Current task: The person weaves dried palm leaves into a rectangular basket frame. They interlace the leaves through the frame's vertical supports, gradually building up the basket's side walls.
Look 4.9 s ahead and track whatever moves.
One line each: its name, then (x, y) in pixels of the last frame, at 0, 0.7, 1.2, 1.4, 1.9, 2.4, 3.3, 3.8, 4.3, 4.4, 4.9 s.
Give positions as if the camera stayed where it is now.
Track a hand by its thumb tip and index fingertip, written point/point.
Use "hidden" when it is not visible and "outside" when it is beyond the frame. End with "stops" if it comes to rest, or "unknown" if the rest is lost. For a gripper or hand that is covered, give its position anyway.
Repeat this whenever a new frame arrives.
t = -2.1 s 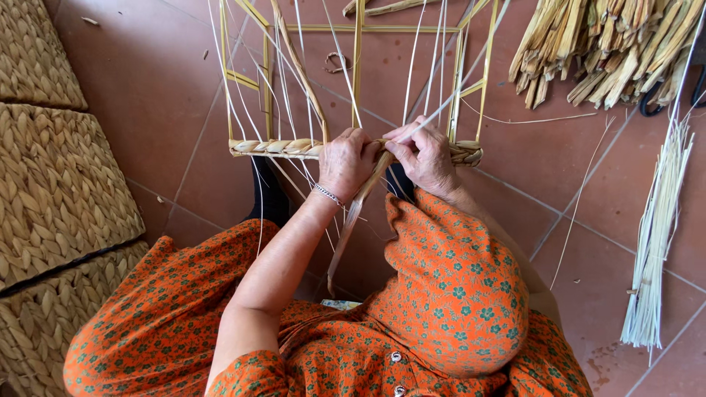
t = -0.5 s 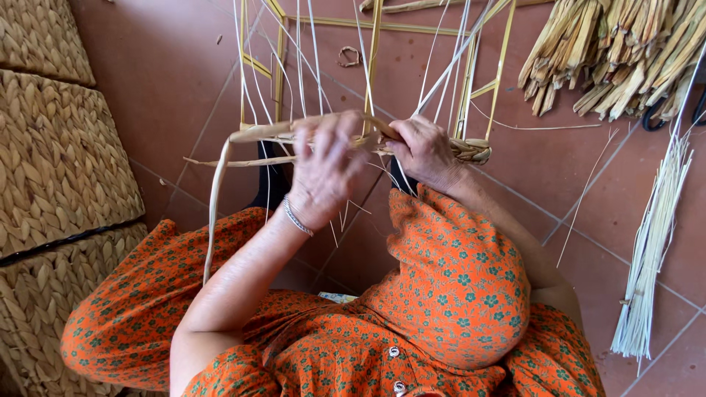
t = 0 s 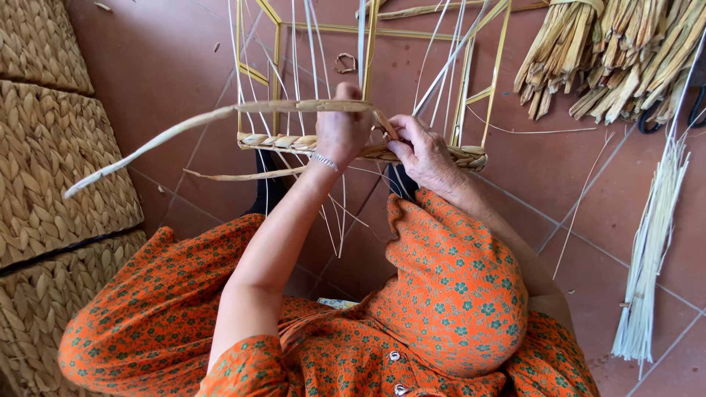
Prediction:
rectangular yellow basket frame: (367, 75) (371, 77) (373, 77) (373, 74) (375, 76) (378, 78) (372, 77) (371, 68) (368, 61) (374, 61) (368, 59)
dried palm leaf strip: (259, 175) (313, 200) (265, 213) (269, 208) (236, 132) (384, 51) (342, 85) (319, 93) (223, 147) (217, 146) (270, 145)
dried palm leaf strip: (226, 111) (212, 82) (259, 177) (260, 184) (318, 178) stops
left hand: (363, 110)/(358, 103) (379, 141)/(375, 103) (361, 163)/(363, 149) (349, 157)/(350, 138) (313, 135)/(320, 123) (360, 116)/(359, 95) (305, 114)/(309, 138) (306, 126)/(313, 130) (234, 122)/(273, 123) (215, 125)/(258, 122) (230, 130)/(250, 133)
right hand: (392, 142)/(393, 128) (383, 147)/(386, 145) (378, 133)/(388, 138) (381, 131)/(397, 115) (374, 147)/(376, 133) (372, 134)/(376, 135) (495, 126)/(482, 136) (500, 92)/(484, 104) (532, 119)/(530, 117) (538, 128)/(535, 127) (558, 110)/(556, 111)

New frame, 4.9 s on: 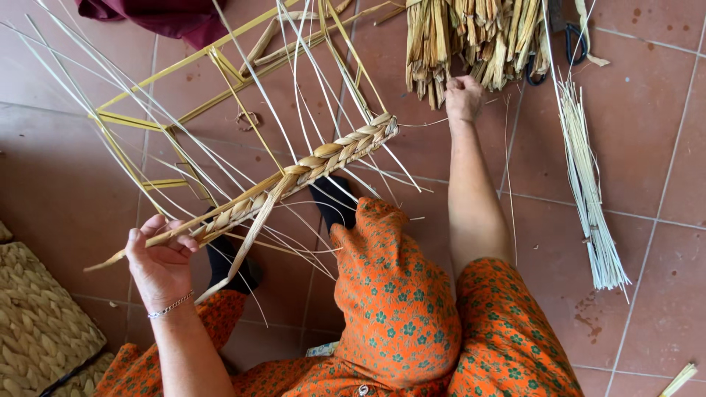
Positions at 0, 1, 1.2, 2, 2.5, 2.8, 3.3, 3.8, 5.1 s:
rectangular yellow basket frame: (248, 110) (232, 141) (236, 137) (242, 134) (235, 133) (240, 131) (244, 134) (246, 131) (250, 127)
dried palm leaf strip: (185, 227) (169, 233) (169, 233) (169, 233) (169, 233) (169, 233) (152, 232) (187, 278) (149, 190)
dried palm leaf strip: (252, 234) (252, 234) (252, 234) (230, 286) (146, 186) (187, 153) (261, 269) (260, 259) (260, 259)
dried palm leaf strip: (452, 61) hidden hidden (92, 315) (45, 362) (45, 362) (45, 362) (126, 323) (129, 222)
right hand: (452, 80)/(450, 82) (291, 169)/(293, 166) (278, 172)/(276, 169) (274, 169)/(269, 176) (268, 179)/(264, 177) (269, 175)/(265, 173) (264, 189)/(261, 190) (255, 179)/(258, 172) (261, 186)/(255, 179)

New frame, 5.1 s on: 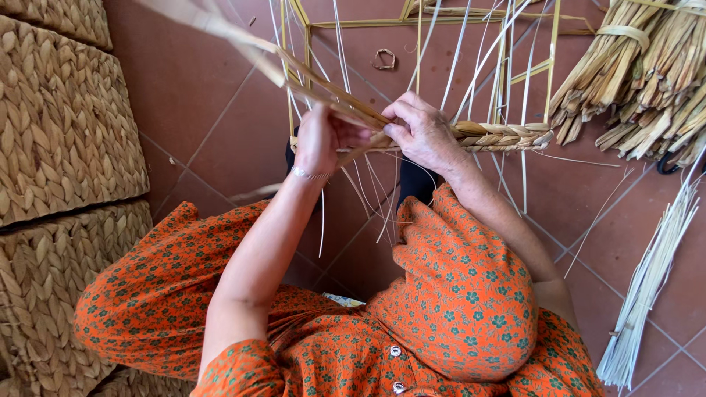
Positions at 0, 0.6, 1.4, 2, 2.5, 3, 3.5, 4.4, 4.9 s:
dried palm leaf strip: (303, 72) (344, 181) (334, 142) (336, 171) (325, 181) (324, 149) (219, 105) (298, 77) (317, 177)
dried palm leaf strip: (268, 191) (269, 119) (239, 71) (244, 101) (252, 150) (247, 138) (247, 138) (244, 219) (249, 123)
dried palm leaf strip: (303, 90) (340, 186) (334, 148) (338, 177) (327, 187) (328, 157) (221, 117) (260, 108) (314, 182)
left hand: (341, 100)/(355, 111) (338, 137)/(336, 121) (317, 129)/(309, 108) (336, 131)/(341, 136) (325, 146)/(321, 138) (333, 170)/(315, 153) (321, 131)/(320, 116) (343, 138)/(340, 141) (319, 150)/(322, 134)
right hand: (389, 127)/(389, 118) (379, 123)/(381, 123) (370, 132)/(366, 125) (370, 124)/(366, 120) (362, 128)/(365, 132) (364, 121)/(364, 105) (353, 134)/(353, 129) (349, 124)/(352, 116) (344, 126)/(350, 129)

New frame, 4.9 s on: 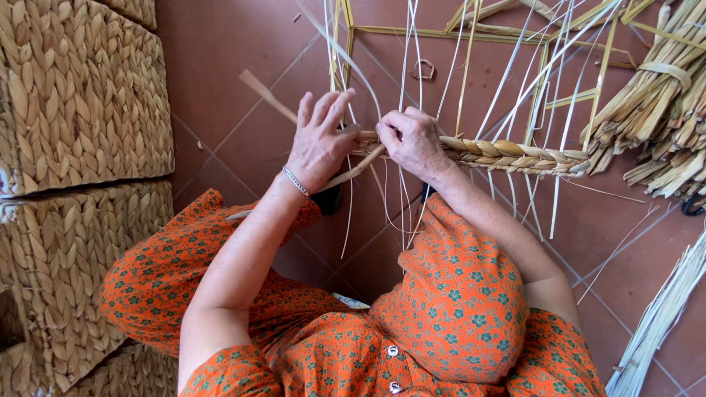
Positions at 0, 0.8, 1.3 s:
dried palm leaf strip: (347, 174) (316, 143) (291, 71)
dried palm leaf strip: (285, 110) (230, 174) (263, 164)
dried palm leaf strip: (344, 179) (322, 151) (297, 76)
left hand: (350, 146)/(355, 131) (321, 155)/(317, 146) (353, 117)/(346, 119)
right hand: (378, 126)/(384, 130) (370, 132)/(365, 124) (375, 132)/(371, 121)

